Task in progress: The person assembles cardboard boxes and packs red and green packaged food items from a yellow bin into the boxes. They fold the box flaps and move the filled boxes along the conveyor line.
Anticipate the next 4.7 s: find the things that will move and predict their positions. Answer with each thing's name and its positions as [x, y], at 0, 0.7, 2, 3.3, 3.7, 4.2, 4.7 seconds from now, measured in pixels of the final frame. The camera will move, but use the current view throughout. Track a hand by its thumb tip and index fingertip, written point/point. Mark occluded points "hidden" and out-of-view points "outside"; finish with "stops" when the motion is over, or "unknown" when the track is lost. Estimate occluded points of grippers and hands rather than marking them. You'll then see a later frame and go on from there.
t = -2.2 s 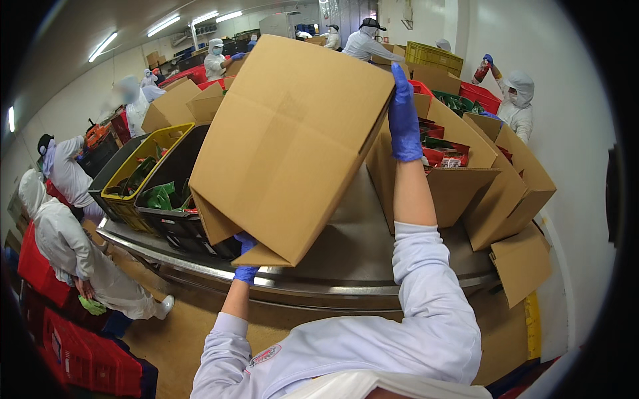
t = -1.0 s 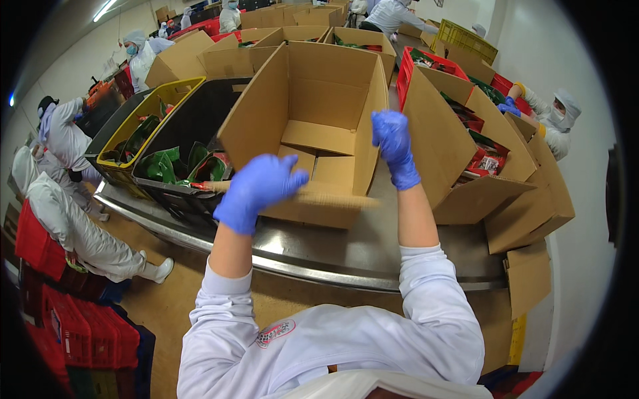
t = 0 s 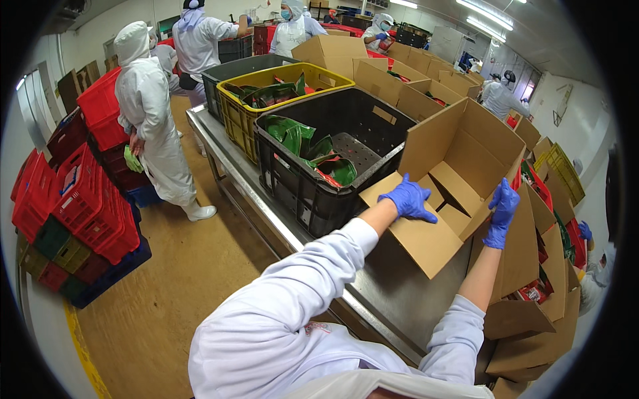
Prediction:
open cardboard box: [449, 185] [435, 207] [454, 219] [436, 224] [430, 223] [441, 226] [425, 220]
flat cardboard divider: [511, 390] [511, 390] outside [469, 204] [440, 200] [436, 208] [431, 204]
left hand: [433, 219]/[425, 196] [413, 264]/[399, 236] [437, 267]/[423, 241] [432, 283]/[414, 252] [429, 282]/[410, 252] [400, 257]/[403, 234] [286, 125]/[296, 121]
right hand: [506, 182]/[496, 197] [516, 211]/[499, 227] outside [483, 183]/[495, 163] [440, 204]/[457, 189] [445, 203]/[451, 201] [439, 215]/[454, 198]

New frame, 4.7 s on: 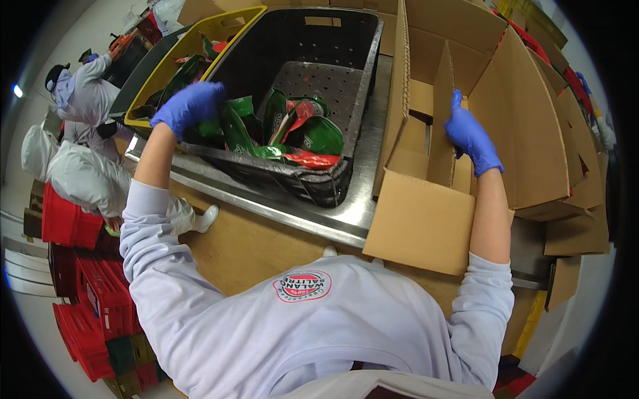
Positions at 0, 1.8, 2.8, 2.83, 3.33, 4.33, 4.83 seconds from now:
flat cardboard divider: [442, 115] [451, 107] [448, 119] [448, 120] [457, 121] [441, 99] [428, 89]
red and green food pouch: [208, 125] [423, 17] [407, 145] [407, 146] [409, 141] [422, 165] [422, 165]
red and green food pouch: [238, 128] [238, 128] [238, 128] [238, 128] [238, 128] [238, 128] [245, 138]
right hand: [455, 120]/[461, 92] [436, 112]/[438, 108] [429, 112]/[435, 103] [430, 118]/[440, 102] [435, 118]/[452, 94] [444, 128]/[449, 88] [448, 132]/[454, 91]

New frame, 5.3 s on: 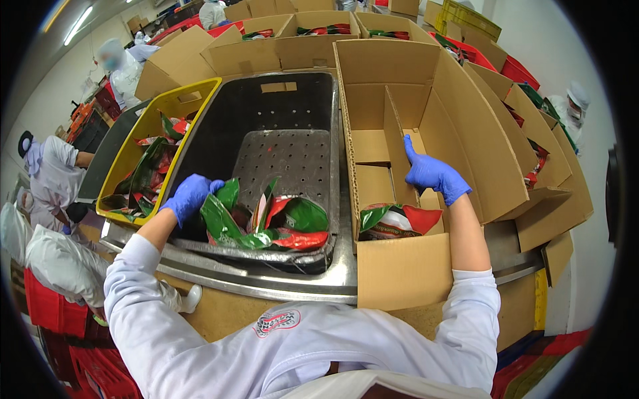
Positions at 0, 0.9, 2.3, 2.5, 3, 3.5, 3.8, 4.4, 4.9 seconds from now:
flat cardboard divider: [397, 140] [406, 138] [414, 142] [411, 135] [401, 130] [395, 124] [398, 122] [414, 142] [414, 144]
red and green food pouch: [225, 214] [370, 62] [382, 168] [396, 177] [388, 173] stops
red and green food pouch: hidden hidden [222, 214] [222, 214] [220, 218] [217, 197] [206, 121] [391, 82] [370, 87]
left hand: [223, 184]/[209, 194] outside [370, 149]/[361, 143] [378, 155]/[370, 150] [198, 213]/[221, 199] [219, 178]/[214, 176] [185, 75]/[187, 78] [343, 42]/[336, 34] [353, 71]/[345, 59]
right hand: [412, 178]/[412, 138] [395, 172]/[403, 139] [392, 177]/[385, 170] [397, 179]/[390, 172] [405, 181]/[399, 173] [410, 185]/[401, 167] [408, 185]/[404, 177] [393, 181]/[389, 176] [391, 179]/[390, 178]

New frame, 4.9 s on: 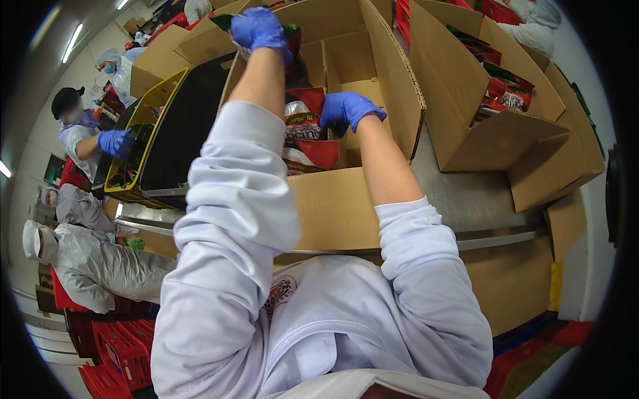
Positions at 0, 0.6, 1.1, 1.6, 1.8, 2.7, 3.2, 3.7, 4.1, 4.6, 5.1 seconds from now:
flat cardboard divider: [326, 85] [319, 75] [308, 70] [324, 80] [313, 74] [323, 72] [331, 96] stops
red and green food pouch: [280, 45] [285, 95] [284, 88] [284, 88] [284, 88] [284, 88] hidden hidden hidden hidden hidden
red and green food pouch: [209, 162] [209, 162] [209, 162] [220, 155] [207, 164] [267, 17] [312, 81] [301, 85] [306, 86] [300, 86] [295, 87]
red and green food pouch: [212, 159] [212, 159] [212, 159] [212, 159] [212, 159] [212, 159] [212, 159] [212, 159] [227, 160] [174, 81] [272, 18]
left hand: [267, 36]/[260, 28] [312, 97]/[304, 90] [204, 99]/[200, 100] [218, 163]/[218, 161] [188, 154]/[187, 155] outside [310, 83]/[293, 86] [230, 36]/[230, 40] [226, 164]/[236, 157] [157, 70]/[159, 69] outside
right hand: [322, 125]/[326, 125] [327, 93]/[327, 86] [333, 101]/[337, 98] [342, 101]/[347, 97] [338, 100]/[347, 100] [320, 102]/[329, 103] [321, 79]/[321, 72] [321, 79]/[326, 77] [326, 82]/[331, 80] [322, 84]/[325, 81] [314, 88]/[316, 84]

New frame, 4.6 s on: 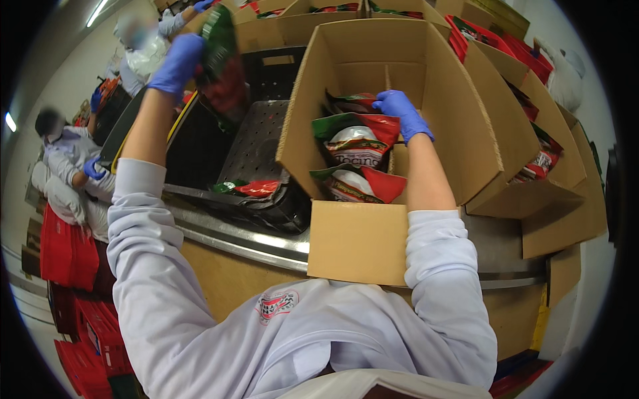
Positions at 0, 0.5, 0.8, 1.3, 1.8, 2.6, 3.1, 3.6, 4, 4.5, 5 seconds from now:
flat cardboard divider: [388, 105] [388, 105] [388, 105] [388, 105] [388, 105] [388, 105] [388, 105] [388, 105] [388, 105] [388, 105] [395, 116]
red and green food pouch: [351, 103] [350, 103] [357, 105] [352, 105] [353, 102] [362, 105] [355, 94] [358, 105] [359, 107] [360, 104] [365, 103]
red and green food pouch: [222, 68] [349, 27] [362, 61] [363, 59] [362, 71] [373, 49] [373, 49] [364, 62] [353, 74] [348, 65] [348, 65]
left hand: [199, 50]/[201, 49] outside [340, 41]/[335, 34] [346, 52]/[354, 29] [356, 69]/[349, 49] [340, 100]/[342, 97] [322, 71]/[322, 70] [346, 42]/[347, 34] [352, 71]/[349, 49] [352, 52]/[349, 38] [357, 152]/[355, 121]
right hand: [373, 106]/[376, 103] [366, 109]/[367, 105] [361, 116]/[362, 110] [361, 118]/[363, 111] [367, 114]/[364, 111] [376, 89]/[381, 80] [379, 96]/[377, 108] [367, 96]/[368, 107] [365, 105]/[373, 112] [363, 116]/[373, 123] [371, 132]/[370, 131]

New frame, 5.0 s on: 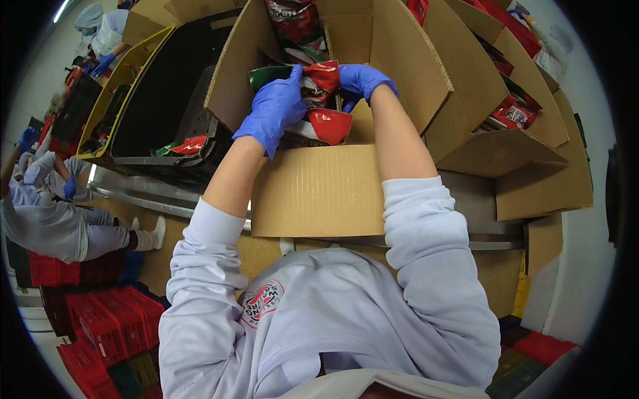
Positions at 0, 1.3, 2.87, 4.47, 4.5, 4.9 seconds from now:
flat cardboard divider: [332, 60] [346, 77] [336, 74] [318, 55] [317, 54] [313, 50]
red and green food pouch: [305, 52] [293, 37] [289, 78] [305, 70] stops
left hand: [296, 102]/[296, 71] [289, 8]/[288, 7] [274, 64]/[273, 61] [179, 156]/[201, 133] [180, 155]/[201, 132] [177, 156]/[196, 131]
right hand: [316, 82]/[318, 82] [320, 85]/[326, 92] [320, 80]/[329, 68] [329, 73]/[332, 81] [328, 70]/[330, 79] [331, 68]/[342, 87]

